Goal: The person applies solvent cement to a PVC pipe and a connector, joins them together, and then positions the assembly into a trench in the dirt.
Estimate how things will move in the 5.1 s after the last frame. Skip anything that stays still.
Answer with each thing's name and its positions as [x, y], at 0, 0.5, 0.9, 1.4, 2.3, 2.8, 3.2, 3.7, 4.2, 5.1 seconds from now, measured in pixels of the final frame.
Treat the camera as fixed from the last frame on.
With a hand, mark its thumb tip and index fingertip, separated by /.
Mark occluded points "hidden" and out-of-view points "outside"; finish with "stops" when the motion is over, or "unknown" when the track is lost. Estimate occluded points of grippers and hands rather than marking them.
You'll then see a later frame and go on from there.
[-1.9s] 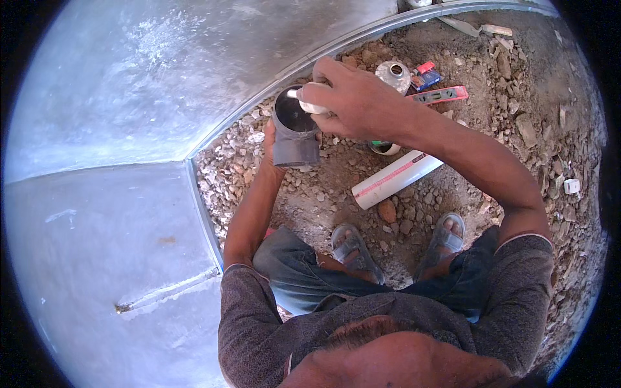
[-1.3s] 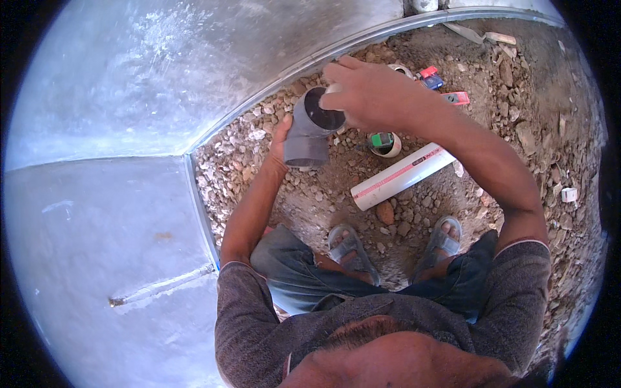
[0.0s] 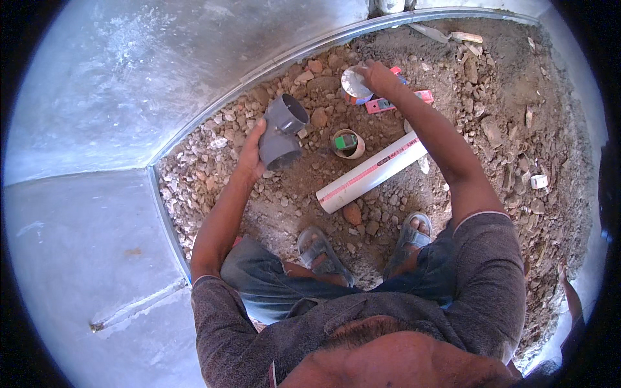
gray PVC elbow connector: [281, 132] [278, 129] [268, 129] [226, 120] [208, 170] [209, 179] [208, 179] [217, 179] [225, 185] [228, 163]
white PVC pipe with red stripe: [376, 170] [376, 170] [376, 170] [357, 111] [319, 87] [306, 105] [311, 107] [319, 123] [329, 135] [325, 97]
left hand: [262, 120]/[278, 118] [256, 117]/[276, 116] [247, 118]/[267, 110] [198, 115]/[221, 101] [203, 170]/[195, 140] [208, 178]/[200, 147] [210, 180]/[202, 147] [222, 178]/[213, 145] [234, 190]/[226, 149] [229, 166]/[229, 135]
right hand: [363, 82]/[353, 69] [353, 149]/[332, 129] [385, 183]/[360, 163] [372, 128]/[340, 95] [345, 100]/[291, 65] [333, 116]/[279, 86] [328, 123]/[275, 93] [331, 140]/[284, 105] [340, 158]/[291, 120] [409, 50]/[387, 39]

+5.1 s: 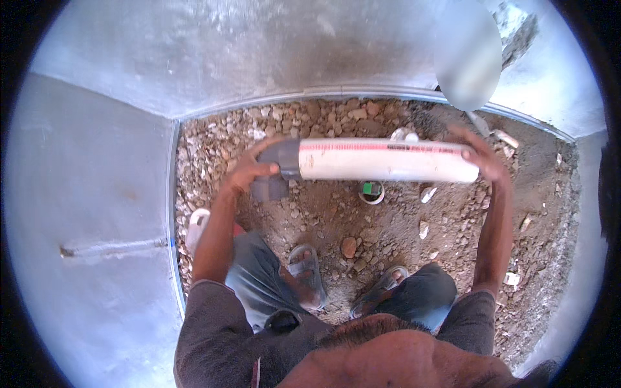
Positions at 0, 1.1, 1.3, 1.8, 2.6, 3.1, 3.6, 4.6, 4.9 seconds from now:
gray PVC elbow connector: [276, 167] hidden hidden hidden hidden hidden hidden hidden [93, 147]
white PVC pipe with red stripe: [388, 160] hidden hidden hidden hidden hidden hidden outside outside

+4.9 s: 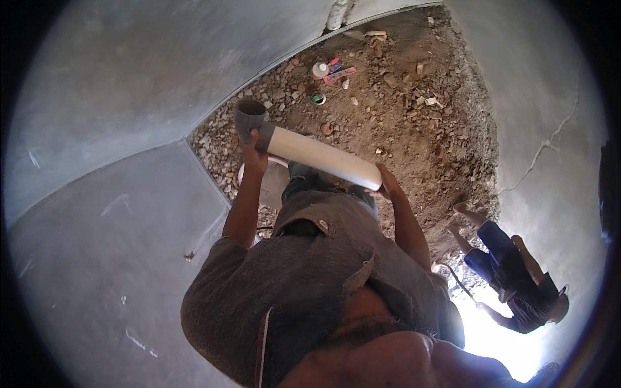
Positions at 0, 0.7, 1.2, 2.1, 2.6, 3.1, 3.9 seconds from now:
gray PVC elbow connector: [252, 122] [248, 180] [269, 200] [309, 218] [344, 237] [388, 291] [421, 302]
white PVC pipe with red stripe: [325, 158] [321, 141] [320, 150] [361, 166] [342, 169] [355, 276] [412, 296]
solvent cement can: [320, 71] [320, 71] [320, 71] [317, 71] [325, 68] [302, 125] [306, 291]
left hand: [255, 134]/[257, 125] [258, 175]/[245, 177] [278, 192]/[263, 200] [313, 213]/[317, 215] [345, 235]/[343, 229] [384, 293]/[385, 289] [417, 299]/[431, 301]
right hand: [377, 162]/[367, 170] [358, 101]/[357, 108] [383, 88]/[383, 86] [327, 75]/[314, 61] [330, 69]/[322, 60] [310, 131]/[282, 120] [312, 292]/[297, 297]

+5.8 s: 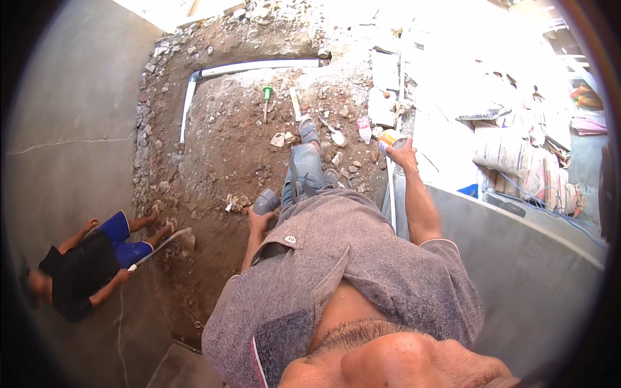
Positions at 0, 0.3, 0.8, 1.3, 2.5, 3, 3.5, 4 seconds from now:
gray PVC elbow connector: [266, 202] [262, 131] [274, 40] [278, 9] [311, 22] [334, 45] [331, 60] [322, 77]
white PVC pipe with red stripe: hidden [262, 165] [280, 58] [317, 19] [321, 33] [312, 35] [317, 36] [326, 53]
solvent cement can: [391, 142] [390, 177] [382, 139] [394, 66] [382, 59] stops
left hand: [273, 214]/[257, 204] [267, 143]/[251, 130] [278, 50]/[261, 33] [291, 10]/[268, 11] [316, 29]/[306, 18] [331, 46]/[337, 41] [329, 46]/[325, 51] [330, 67]/[322, 64]
right hand: [386, 149]/[411, 136] [386, 176]/[409, 171] [373, 137]/[396, 142] [392, 69]/[407, 64] [358, 38]/[362, 38] [332, 50]/[332, 35] [334, 59]/[333, 58] [325, 57]/[323, 60]

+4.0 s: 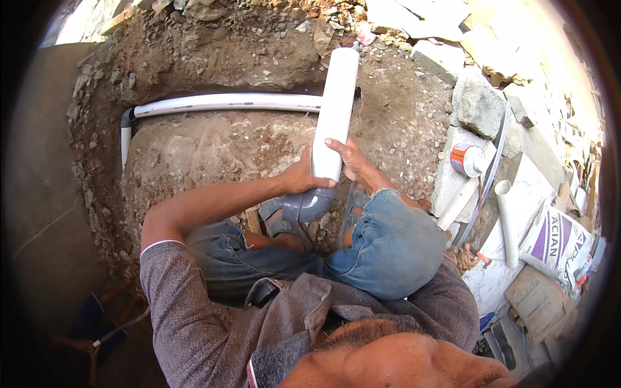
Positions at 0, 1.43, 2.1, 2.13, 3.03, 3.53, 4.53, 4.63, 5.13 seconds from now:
gray PVC elbow connector: [310, 203] [306, 158] [320, 155] [321, 155] [310, 164] [289, 159] [330, 148] [327, 150] [318, 156]
white PVC pipe with red stripe: [335, 116] [329, 113] [334, 111] [333, 111] [323, 118] [316, 119] [329, 114] stops
left hand: [334, 183]/[320, 145] [294, 156]/[290, 157] [308, 154]/[305, 151] [310, 155]/[306, 151] [297, 163]/[296, 159] [277, 157]/[279, 154] [340, 164]/[337, 155] [336, 168]/[334, 158] [326, 174]/[322, 170]
right hand: [327, 141]/[326, 129] [323, 119]/[320, 126] [330, 119]/[329, 124] [330, 119]/[330, 124] [322, 127]/[319, 132] [322, 139]/[327, 135] [337, 138]/[336, 136] [334, 140]/[339, 135] [332, 143]/[338, 138]

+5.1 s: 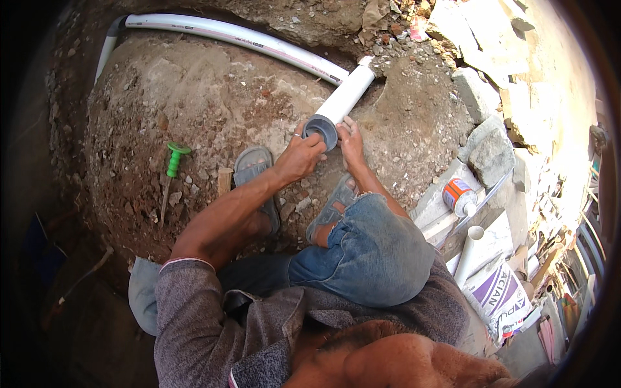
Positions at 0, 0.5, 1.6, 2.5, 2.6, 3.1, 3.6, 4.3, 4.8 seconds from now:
gray PVC elbow connector: [319, 133] [322, 132] [281, 140] [345, 100] [347, 99] [343, 97] [347, 98] [356, 125] [417, 182]
white PVC pipe with red stripe: [346, 95] [347, 94] [353, 99] [392, 49] [394, 51] [386, 49] [390, 49] [426, 61] [513, 159]
left hand: [323, 158]/[322, 153] [325, 156]/[323, 150] [261, 139]/[264, 132] [303, 141]/[303, 138] [303, 138]/[302, 134] [308, 148]/[307, 145] [308, 140]/[307, 136] [355, 141]/[337, 104] [400, 199]/[411, 149]
right hand: [339, 124]/[344, 118] [336, 119]/[342, 111] [345, 97]/[339, 95] [370, 64]/[386, 62] [371, 64]/[387, 62] [367, 63]/[382, 61] [373, 62]/[384, 59] [401, 90]/[410, 76] [474, 172]/[497, 161]

